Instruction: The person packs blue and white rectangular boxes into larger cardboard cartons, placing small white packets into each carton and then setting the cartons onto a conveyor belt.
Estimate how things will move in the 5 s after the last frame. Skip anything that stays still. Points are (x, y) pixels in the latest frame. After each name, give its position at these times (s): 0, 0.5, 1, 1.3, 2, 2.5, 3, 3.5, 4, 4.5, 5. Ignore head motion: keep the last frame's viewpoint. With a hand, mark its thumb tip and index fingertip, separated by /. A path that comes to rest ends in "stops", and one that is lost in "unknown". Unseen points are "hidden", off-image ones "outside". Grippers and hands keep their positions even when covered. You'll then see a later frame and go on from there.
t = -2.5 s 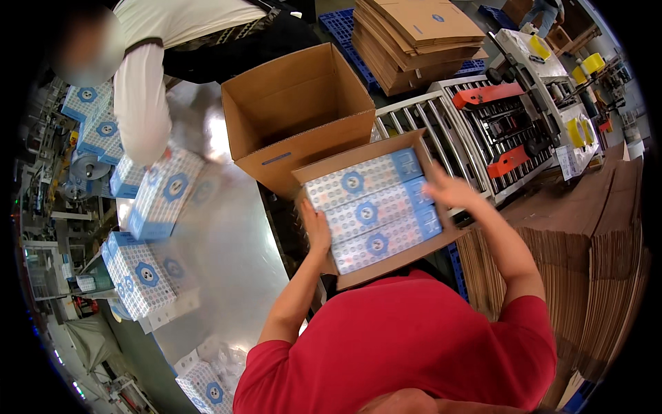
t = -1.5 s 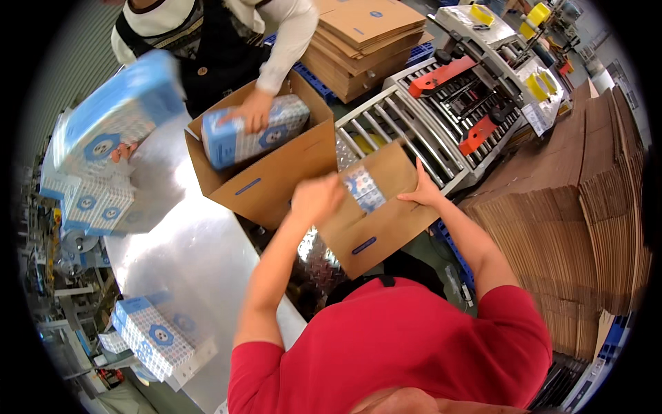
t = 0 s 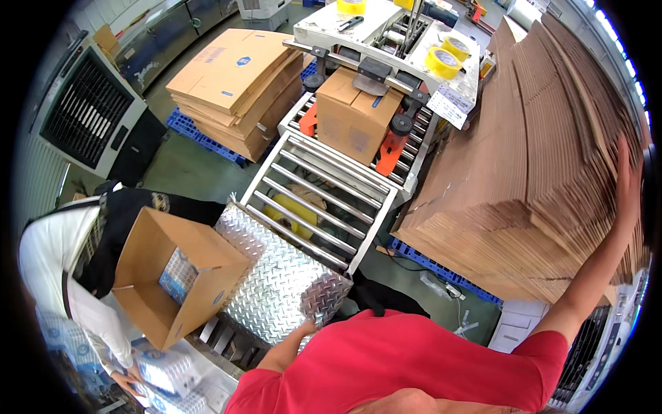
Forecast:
brown cardboard carton: (605, 109) (634, 152) (381, 207) (225, 237) (263, 333) (231, 339) (268, 296) (252, 338) (273, 297) (258, 307) (248, 326)
left hand: (321, 324)/(316, 323) (306, 324)/(305, 317) (253, 332)/(263, 320) (200, 387)/(192, 376) (216, 392)/(211, 393) outside/(242, 397) (225, 355)/(231, 340) (316, 338)/(280, 314) (274, 349)/(248, 350) (193, 391)/(185, 391) outside
right hand: (613, 140)/(617, 120) (634, 204)/(636, 185) (367, 354)/(366, 343) (310, 368)/(288, 358) (351, 357)/(342, 333) (269, 368)/(243, 372) (287, 278)/(266, 261) (336, 215)/(325, 211) (319, 243)/(300, 230) (292, 292)/(279, 280) (228, 337)/(200, 329)

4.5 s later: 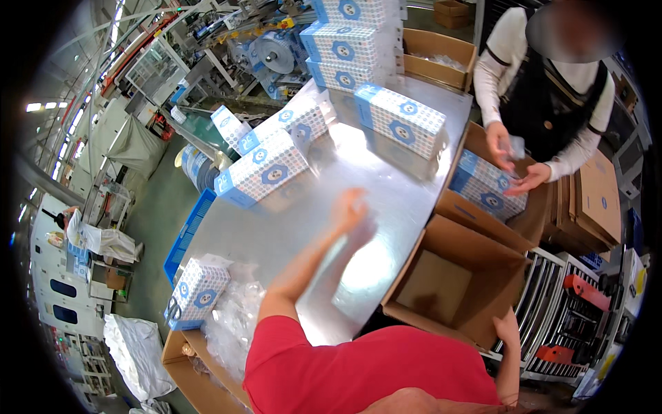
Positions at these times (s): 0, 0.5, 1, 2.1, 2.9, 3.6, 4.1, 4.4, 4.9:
brown cardboard carton: (455, 277) (472, 290) stops
blue and white tissue box: (264, 169) (267, 171) (317, 229) (577, 307) (452, 290) hidden hidden hidden hidden
blue and white tissue box: (290, 126) (290, 126) (301, 138) (461, 224) (440, 306) (440, 306) (440, 306) hidden hidden
blue and white tissue box: (230, 126) (230, 126) (230, 126) (230, 126) (230, 126) (359, 219) (365, 248) (441, 297) (560, 340)
blue and white tissue box: hidden hidden (300, 148) (300, 148) (300, 148) (255, 146) (330, 219) (363, 230) (488, 312)
left hand: (365, 207)/(361, 195) (271, 197)/(266, 160) (301, 181)/(293, 149) (404, 237)/(434, 192) (421, 263)/(432, 249) (282, 166)/(273, 136) (295, 249)/(310, 212) (339, 232)/(356, 201) (456, 329)/(488, 317)
right hand: (498, 319)/(503, 304) (485, 277)/(493, 250) (362, 242)/(336, 226) (576, 328)/(576, 306) (451, 308)/(446, 284) (387, 257)/(355, 239) (373, 262)/(339, 254) (444, 312)/(431, 284) (551, 358)/(556, 338)

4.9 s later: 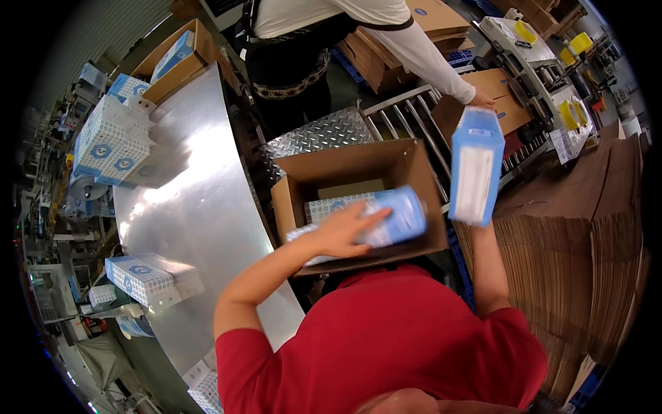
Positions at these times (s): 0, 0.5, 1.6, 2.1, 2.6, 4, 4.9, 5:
blue and white tissue box: (476, 168) (350, 196) (335, 197) stops
blue and white tissue box: (360, 225) (370, 245) (365, 242) stops
small white packet: hidden hidden (225, 377) (301, 244) (317, 228) (290, 266) (337, 201) (329, 200)
small white packet: hidden hidden hidden hidden hidden (274, 290) (229, 371) hidden
left hand: (366, 250)/(383, 212) (350, 224)/(339, 208) (226, 380)/(217, 374) (263, 280)/(273, 263) (319, 236)/(338, 236) (267, 295)/(267, 290) (243, 371)/(229, 373) (224, 362)/(206, 365)
right hand: (495, 175)/(478, 156) (357, 199)/(334, 204) (367, 197)/(357, 189) (298, 240)/(292, 239) (313, 213)/(314, 210) (289, 264)/(280, 258) (334, 217)/(339, 212) (332, 209)/(335, 205)

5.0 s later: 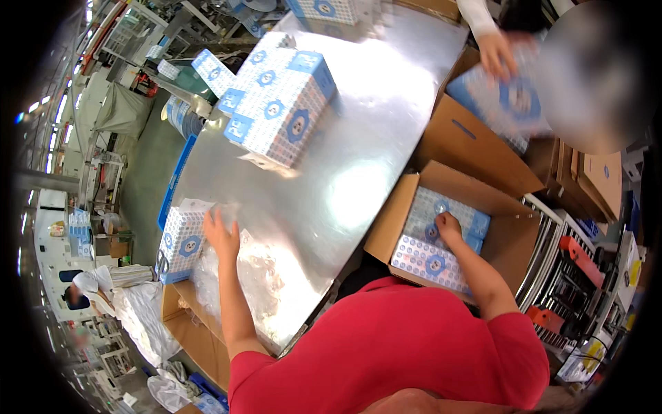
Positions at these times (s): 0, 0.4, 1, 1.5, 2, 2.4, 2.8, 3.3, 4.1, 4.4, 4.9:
brown cardboard carton: (452, 233) (452, 233) (452, 233) (452, 233) (452, 233) (452, 233) (473, 249) (497, 263) (514, 265) (575, 282) (592, 302)
blue and white tissue box: (303, 112) (303, 112) (332, 152) (548, 160) (561, 257) (470, 212) (473, 214) hidden hidden hidden hidden
blue and white tissue box: (270, 107) (272, 106) (272, 140) (318, 153) (452, 238) (452, 241) (461, 245) hidden hidden hidden hidden
left hand: (234, 223)/(217, 209) (258, 116)/(246, 125) (273, 147)/(295, 139) (308, 159)/(327, 136) (452, 250)/(472, 235) (452, 236)/(464, 218) (429, 200)/(426, 179) (458, 280)/(480, 248) (449, 232)/(436, 217) (522, 252)/(516, 231) (562, 272)/(555, 264)
right hand: (436, 218)/(439, 217) (356, 146)/(368, 133) (346, 184)/(310, 171) (546, 226)/(531, 196) (581, 298)/(580, 269) (466, 238)/(478, 209) (526, 261)/(543, 253) (489, 304)/(497, 272) (521, 262)/(529, 257) (566, 270)/(577, 267) (520, 340)/(527, 335)

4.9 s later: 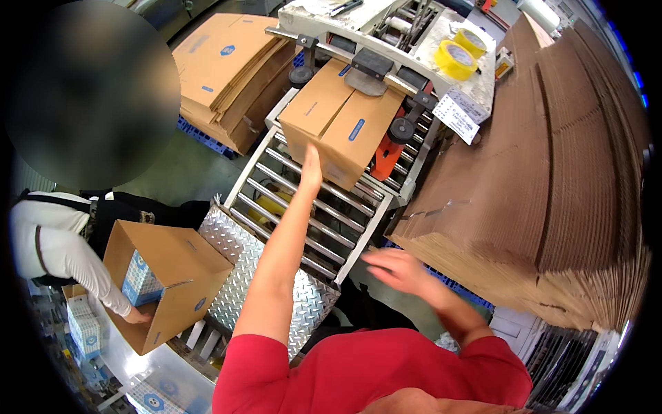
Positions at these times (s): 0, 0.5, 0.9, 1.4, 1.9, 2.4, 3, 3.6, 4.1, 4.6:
brown cardboard carton: (339, 119) (340, 142) hidden hidden hidden hidden hidden hidden hidden hidden
brown cardboard carton: hidden hidden (454, 396) (224, 405) outside (208, 402) (280, 292) (255, 363) (238, 353) (251, 345)
blue and white tissue box: (157, 398) (157, 398) (157, 398) (157, 398) (157, 398) (157, 398) (157, 398) (157, 398) (157, 398) (189, 388)
left hand: (314, 148)/(310, 150) (317, 325)/(313, 322) (260, 348)/(285, 324) (207, 388)/(195, 383) outside (220, 412)/(184, 394) (260, 337)/(261, 333) (246, 368)/(222, 360) (224, 371)/(225, 366) outside

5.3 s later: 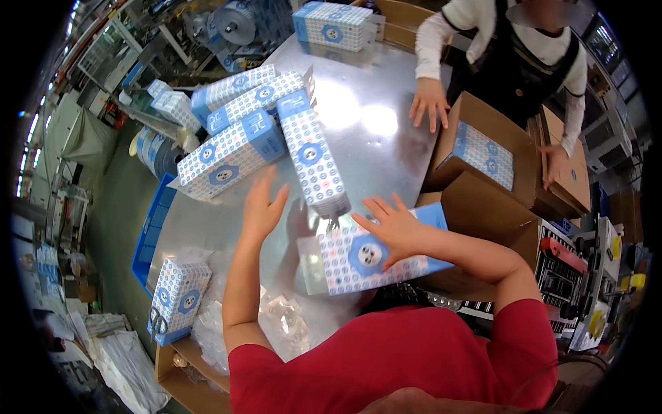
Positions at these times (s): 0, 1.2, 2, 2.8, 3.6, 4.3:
blue and white tissue box: (383, 248) (418, 251) (554, 304) (463, 260) hidden hidden
blue and white tissue box: (312, 153) (337, 187) (463, 290) (442, 288) stops
blue and white tissue box: (257, 101) (257, 101) (257, 101) (257, 101) (398, 202) (564, 299)
blue and white tissue box: (228, 157) (228, 157) (228, 157) (241, 173) (247, 170) (479, 259)
left hand: (289, 189)/(275, 170) (330, 199)/(332, 155) (461, 289)/(477, 275) (246, 188)/(256, 149) (263, 179)/(277, 142) (495, 282)/(521, 252)
right hand: (386, 263)/(359, 217) (411, 263)/(381, 259) (553, 318)/(547, 299) (408, 229)/(406, 220) (382, 219)/(381, 176) (556, 316)/(556, 299)

